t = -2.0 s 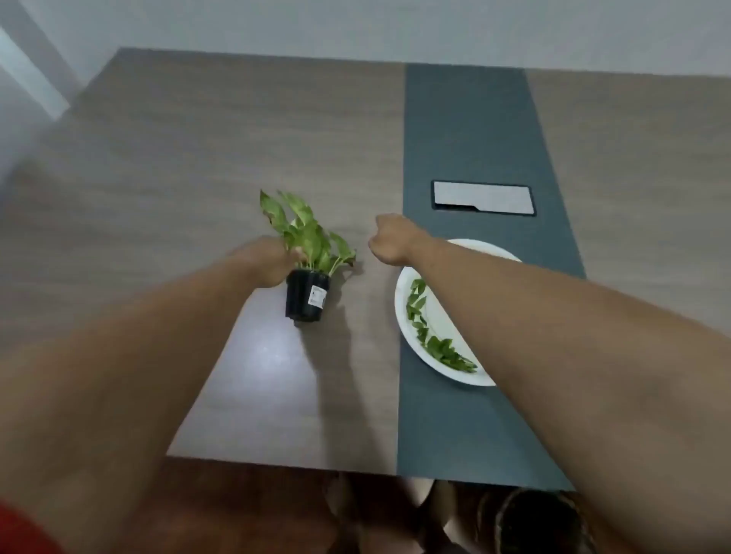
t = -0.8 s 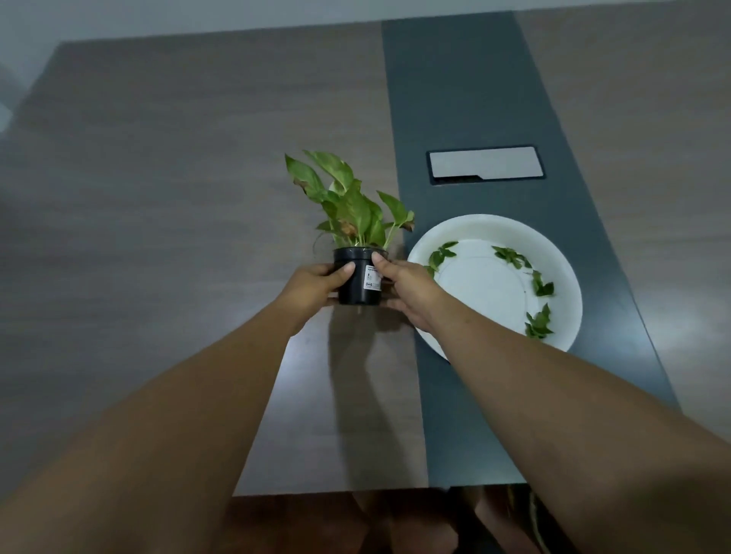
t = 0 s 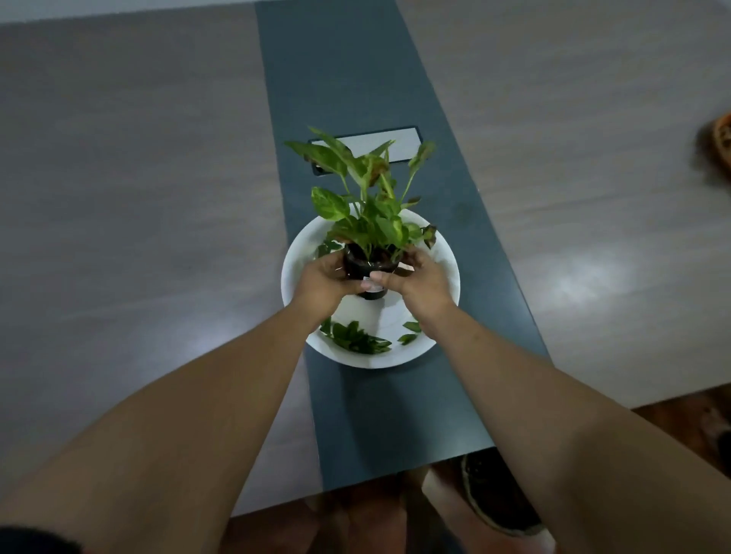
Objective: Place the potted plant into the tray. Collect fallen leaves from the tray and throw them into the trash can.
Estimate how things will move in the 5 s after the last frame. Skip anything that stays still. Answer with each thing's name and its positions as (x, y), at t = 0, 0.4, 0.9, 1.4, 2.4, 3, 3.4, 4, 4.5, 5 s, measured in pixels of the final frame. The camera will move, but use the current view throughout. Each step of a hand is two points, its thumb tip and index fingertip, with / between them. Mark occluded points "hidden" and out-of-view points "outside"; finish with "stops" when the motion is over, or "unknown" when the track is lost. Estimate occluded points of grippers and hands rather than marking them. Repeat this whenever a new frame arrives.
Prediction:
potted plant in black pot: (370, 226) (363, 249) stops
bunch of fallen green leaves: (352, 337) (352, 337) (352, 337) (352, 337) (359, 332) (362, 335) (349, 332) (360, 334) (358, 330) (454, 353)
bunch of fallen green leaves: (410, 332) (410, 332) (410, 332) (410, 332) (400, 343) (400, 346) (381, 337) (409, 341) (439, 329) (574, 404)
left hand: (368, 291)/(364, 263) (360, 304)/(353, 280) (342, 299)/(333, 277) (363, 336)/(327, 314) (358, 343)/(353, 318) (346, 331)/(341, 341) (336, 333)/(346, 323) (360, 343)/(356, 330) (363, 324)/(364, 317) (459, 350)/(463, 344)
right hand: (371, 278)/(386, 256) (378, 305)/(393, 268) (414, 309)/(411, 289) (401, 327)/(411, 312) (392, 343)/(394, 312) (397, 329)/(386, 332) (369, 344)/(375, 325) (399, 331)/(390, 325) (413, 317)/(415, 308) (528, 363)/(539, 357)

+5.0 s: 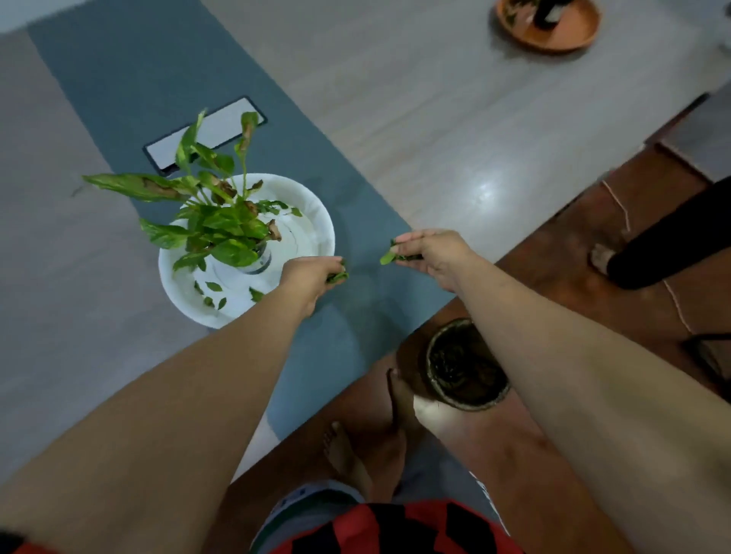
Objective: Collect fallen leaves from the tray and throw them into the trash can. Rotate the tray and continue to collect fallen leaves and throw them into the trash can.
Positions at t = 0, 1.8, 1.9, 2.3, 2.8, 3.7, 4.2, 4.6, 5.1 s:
right hand: (394, 254)/(397, 244) (504, 370)/(503, 363) (510, 366)/(509, 359) (551, 309)/(551, 312) (435, 247)/(443, 246) (323, 224)/(318, 227) (327, 221)/(323, 224) (330, 281)/(320, 278) (326, 259)/(325, 262)

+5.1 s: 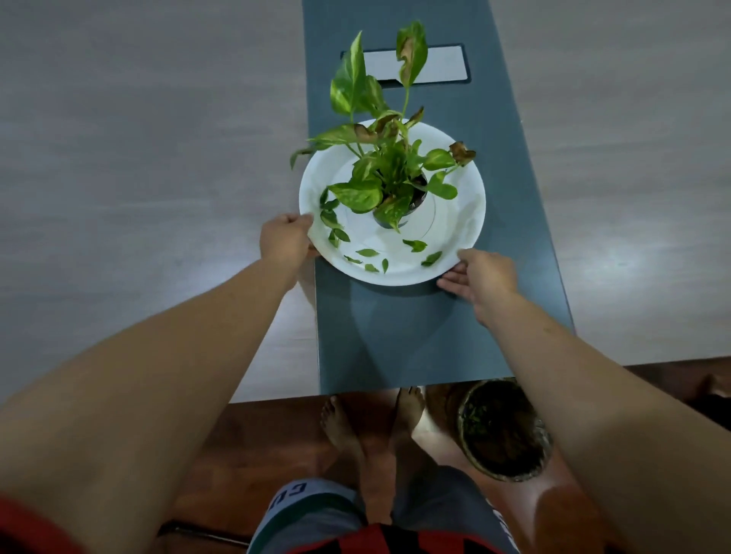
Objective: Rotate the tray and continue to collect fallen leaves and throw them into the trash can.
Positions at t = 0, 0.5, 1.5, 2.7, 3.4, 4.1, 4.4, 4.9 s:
bunch of fallen green leaves: (333, 224) (333, 224) (383, 242) (386, 247) (383, 237) (389, 241) (395, 242) (394, 250)
bunch of fallen green leaves: (385, 259) (385, 259) (413, 243) (413, 243) (411, 242) (421, 244) (426, 236) (422, 247)
left hand: (310, 219)/(313, 225) (336, 246)/(333, 256) (379, 252)/(370, 228) (373, 249)/(373, 228) (370, 253)/(378, 236) (375, 250)/(384, 248) (379, 250)/(386, 249) (379, 258)/(383, 251)
right hand: (460, 257)/(454, 259) (479, 222)/(479, 222) (422, 257)/(412, 242) (428, 250)/(415, 228) (415, 257)/(407, 243) (417, 245)/(410, 247) (429, 243)/(427, 245) (421, 250)/(415, 250)

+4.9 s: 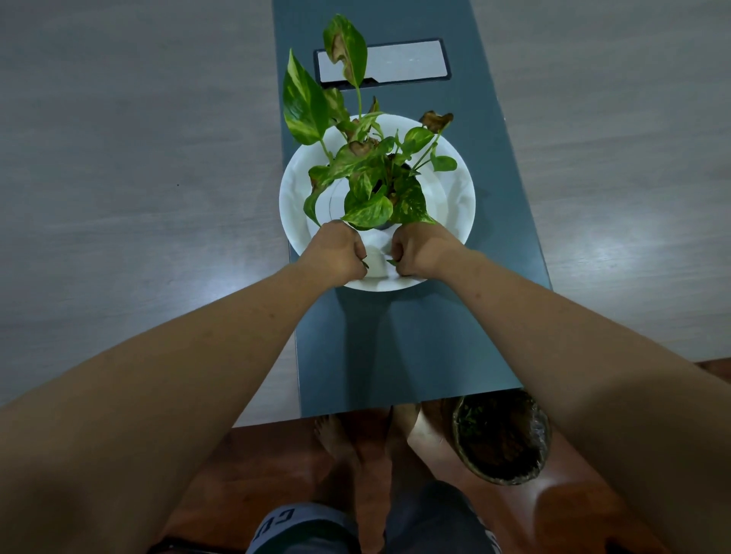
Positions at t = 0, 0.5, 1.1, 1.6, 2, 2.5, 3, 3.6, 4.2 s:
bunch of fallen green leaves: (365, 265) (357, 254) (371, 267) (553, 350) (641, 470) (530, 449) (504, 434) hidden hidden
bunch of fallen green leaves: (394, 262) (398, 248) (431, 247) (637, 384) (688, 499) (566, 475) (521, 453) hidden hidden
left hand: (358, 267)/(363, 260) (342, 247)/(343, 245) (381, 266)/(379, 256) (568, 356)/(569, 344) (659, 477)/(662, 469) (533, 450)/(535, 445) (510, 425)/(507, 424) (578, 424)/(572, 433) (582, 346)/(584, 367)
right hand: (402, 257)/(396, 257) (412, 258)/(404, 247) (436, 260)/(436, 246) (635, 396)/(645, 385) (683, 509)/(696, 502) (562, 482)/(570, 480) (526, 456)/(525, 452) (600, 463)/(594, 461) (662, 396)/(647, 404)

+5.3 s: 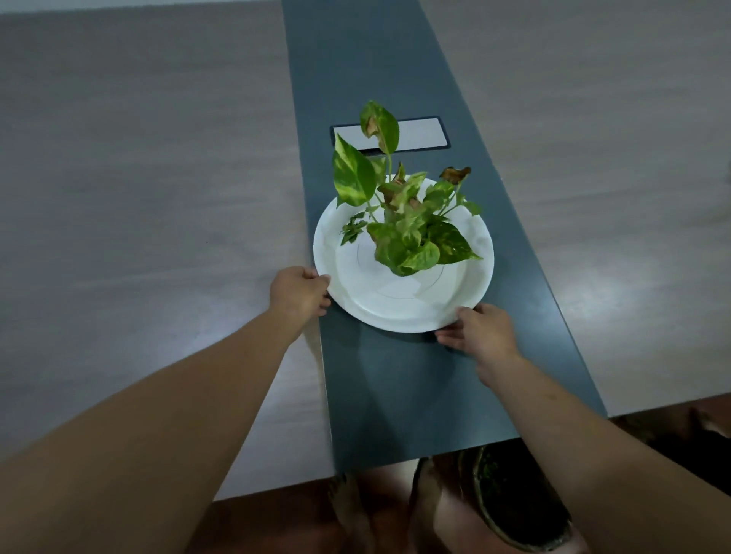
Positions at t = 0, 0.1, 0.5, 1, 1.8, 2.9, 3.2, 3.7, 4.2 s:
potted plant in black pot: (404, 223) (409, 221) (413, 216) (418, 215) (412, 212) (418, 204) stops
bunch of fallen green leaves: (351, 233) (351, 233) (351, 233) (351, 233) (351, 233) (410, 302) (407, 301) (408, 308) (403, 302)
bunch of fallen green leaves: (356, 225) (356, 225) (356, 225) (356, 225) (356, 225) (438, 298) (430, 298) (444, 288) (454, 289)
left hand: (327, 278)/(325, 284) (338, 291)/(332, 296) (337, 271)/(341, 295) (355, 291)/(347, 297) (359, 299)/(350, 313) (390, 307)/(382, 290) (389, 305)/(389, 295) (394, 301)/(392, 294) (377, 289)/(376, 295)
right hand: (461, 315)/(453, 312) (474, 304)/(467, 303) (471, 300)/(467, 306) (484, 293)/(479, 290) (483, 274)/(481, 273) (411, 308)/(408, 292) (414, 298)/(402, 297) (428, 288)/(423, 289) (428, 290)/(423, 289)

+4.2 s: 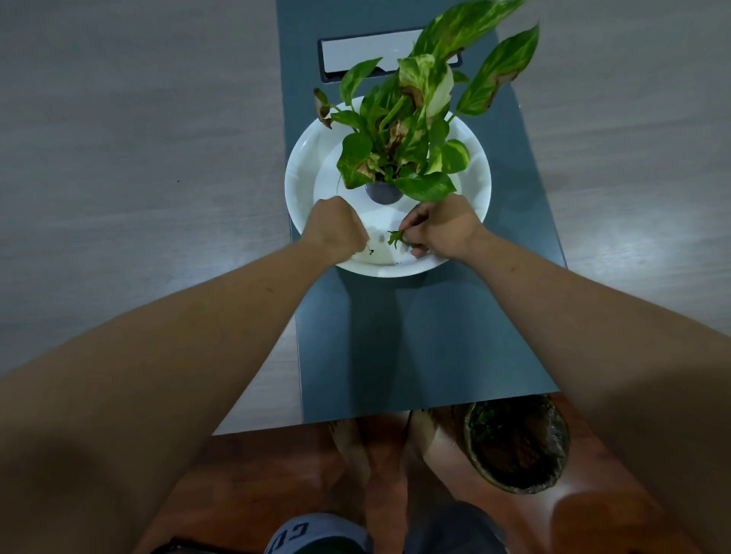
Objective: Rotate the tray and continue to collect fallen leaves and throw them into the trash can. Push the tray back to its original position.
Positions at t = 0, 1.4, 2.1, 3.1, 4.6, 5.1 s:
bunch of fallen green leaves: (369, 251) (369, 243) (493, 286) (614, 490) hidden hidden
bunch of fallen green leaves: (395, 238) (404, 226) (661, 365) (681, 538) hidden hidden
left hand: (356, 237)/(355, 243) (363, 228)/(367, 228) (472, 265)/(472, 259) (574, 456)/(581, 453) (644, 415)/(644, 417) (364, 288)/(355, 306)
right hand: (412, 238)/(404, 237) (417, 239)/(409, 236) (539, 288)/(549, 282) (602, 482)/(610, 483) (712, 446)/(710, 457) (516, 288)/(514, 299)

